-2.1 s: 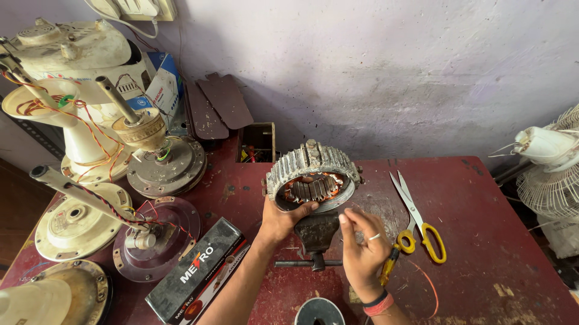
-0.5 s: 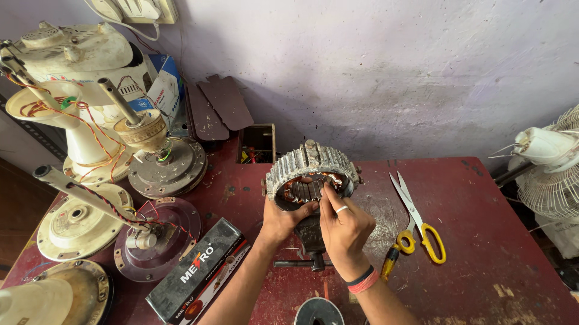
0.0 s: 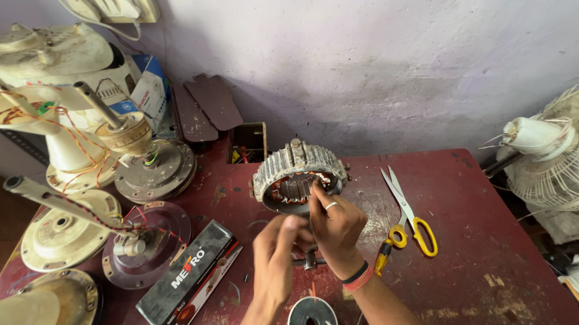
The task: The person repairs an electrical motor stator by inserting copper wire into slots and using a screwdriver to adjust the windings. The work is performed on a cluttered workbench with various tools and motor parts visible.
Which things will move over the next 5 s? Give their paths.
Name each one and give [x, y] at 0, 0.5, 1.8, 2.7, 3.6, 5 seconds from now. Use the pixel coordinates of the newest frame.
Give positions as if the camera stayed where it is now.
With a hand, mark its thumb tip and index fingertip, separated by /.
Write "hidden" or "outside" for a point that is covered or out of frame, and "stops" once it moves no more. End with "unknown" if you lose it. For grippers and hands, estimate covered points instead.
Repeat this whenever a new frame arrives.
thin copper wire strand: [311, 262] [310, 214] [305, 191] [308, 201] [309, 195] [306, 196]
left hand: [289, 224]/[301, 231] [308, 196]/[321, 211] [310, 191]/[314, 211] [317, 212]/[311, 200] [316, 201]/[314, 200] [312, 202]/[315, 200]
right hand: [313, 194]/[313, 184] [312, 199]/[315, 186] [350, 170]/[318, 169] [354, 163]/[317, 167] [345, 134]/[315, 160] [312, 155]/[301, 150]

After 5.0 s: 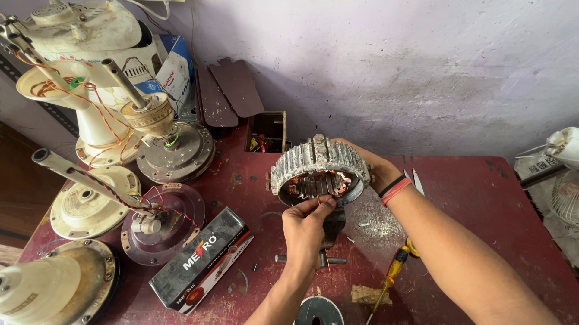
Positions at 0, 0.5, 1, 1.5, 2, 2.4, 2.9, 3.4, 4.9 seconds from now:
thin copper wire strand: [324, 193] [324, 193] [326, 209] [317, 200] [318, 197] [319, 197] [319, 198] [320, 198] [319, 209]
left hand: [330, 201]/[333, 199] [322, 196]/[324, 197] [329, 219]/[331, 217] [316, 208]/[314, 184] [315, 202]/[317, 186] [313, 202]/[314, 190] [323, 202]/[305, 179] [327, 201]/[312, 177] [312, 225]/[316, 213]
right hand: [333, 151]/[322, 145] [370, 189]/[365, 157] [328, 199]/[336, 172] [331, 200]/[332, 174] [330, 201]/[330, 174] [327, 197]/[331, 176] [329, 198]/[332, 173] [332, 197]/[332, 176] [331, 198]/[328, 178]

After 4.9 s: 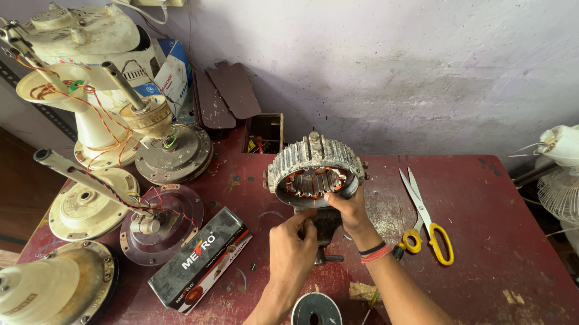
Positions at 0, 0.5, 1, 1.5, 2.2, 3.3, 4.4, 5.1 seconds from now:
thin copper wire strand: [315, 206] [322, 250] [318, 230] [317, 233] [328, 237] [326, 243] [316, 201] [315, 206]
left hand: [309, 222]/[313, 211] [305, 195]/[265, 184] [320, 194]/[308, 171] [318, 198]/[309, 178] [320, 202]/[313, 183] [317, 197]/[307, 173] [318, 203]/[317, 207] [315, 216]/[314, 218]

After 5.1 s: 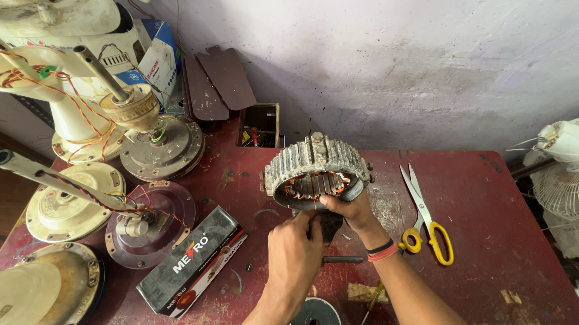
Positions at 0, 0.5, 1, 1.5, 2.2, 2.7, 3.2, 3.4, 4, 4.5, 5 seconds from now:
thin copper wire strand: [316, 209] [317, 225] [318, 228] [313, 228] [313, 227] [317, 229] [317, 229] [317, 230] [316, 230] stops
left hand: [315, 219]/[314, 221] [309, 255]/[305, 242] [318, 200]/[285, 158] [319, 198]/[310, 176] [317, 200]/[312, 183] [315, 199]/[308, 176] [319, 197]/[311, 178] [319, 199]/[312, 179] stops

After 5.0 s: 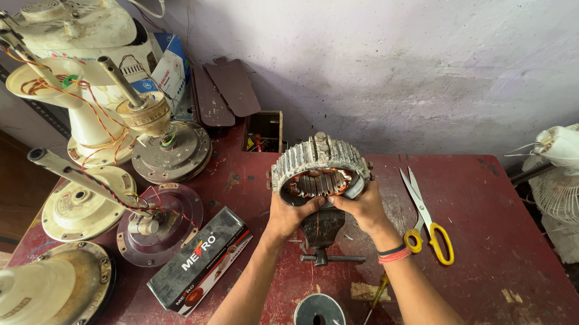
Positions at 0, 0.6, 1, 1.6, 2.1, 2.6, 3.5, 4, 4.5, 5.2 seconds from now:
yellow and black screwdriver: [384, 283] [384, 283] [384, 283] [384, 283] [384, 283] [389, 280] [375, 235] [476, 242] [397, 270] [376, 267]
right hand: [330, 200]/[330, 175] [330, 198]/[330, 170] [355, 218]/[365, 207] [320, 234]/[325, 218] [375, 213]/[376, 205] [383, 270]/[393, 275] [370, 238]/[383, 229] [481, 220]/[483, 220] [380, 254]/[394, 253] [335, 201]/[330, 162]

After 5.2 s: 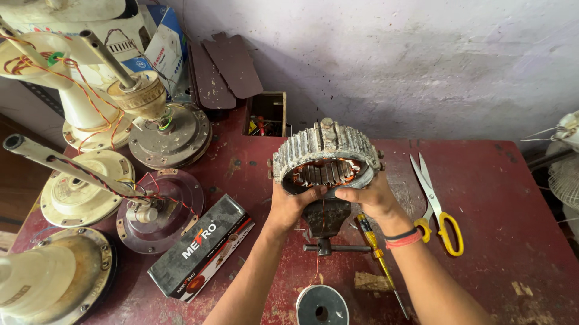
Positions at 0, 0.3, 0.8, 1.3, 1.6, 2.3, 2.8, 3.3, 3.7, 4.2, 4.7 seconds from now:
thin copper wire strand: [324, 221] [324, 218] [325, 218] [323, 218] [323, 219] [320, 217] [320, 223] [318, 245] [362, 224] [347, 214] [339, 210]
right hand: [339, 193]/[334, 150] [340, 193]/[329, 164] [335, 188]/[333, 168] [337, 187]/[334, 169] [339, 187]/[339, 164] [336, 186]/[338, 164] [339, 240]/[342, 237] [307, 288]/[301, 291] [410, 256]/[388, 260] [378, 270]/[389, 240] [346, 221]/[349, 225]

